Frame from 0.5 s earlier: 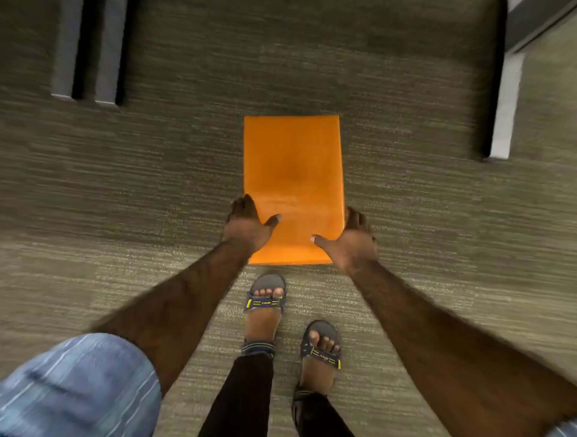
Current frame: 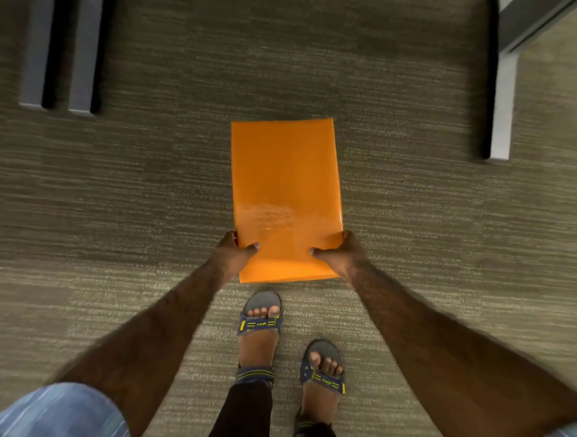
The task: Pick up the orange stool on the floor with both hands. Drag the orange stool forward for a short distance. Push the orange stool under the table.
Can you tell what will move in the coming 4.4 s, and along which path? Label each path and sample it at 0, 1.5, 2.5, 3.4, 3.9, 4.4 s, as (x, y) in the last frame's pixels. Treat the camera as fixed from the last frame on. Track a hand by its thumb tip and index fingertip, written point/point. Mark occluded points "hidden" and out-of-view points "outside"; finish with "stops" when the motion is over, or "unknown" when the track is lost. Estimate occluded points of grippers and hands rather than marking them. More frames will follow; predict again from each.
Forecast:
orange box-shaped stool: (287, 199) (351, 136) (357, 132) (383, 137) (478, 107) (494, 108)
left hand: (260, 243)/(243, 238) (309, 177)/(299, 168) (325, 172)/(297, 178) (353, 183)/(328, 181) (430, 147)/(403, 144) (454, 138)/(422, 128)
right hand: (303, 251)/(335, 239) (372, 201)/(387, 183) (383, 183)/(410, 183) (405, 193)/(414, 193) (490, 162)/(495, 168) (513, 153)/(515, 157)

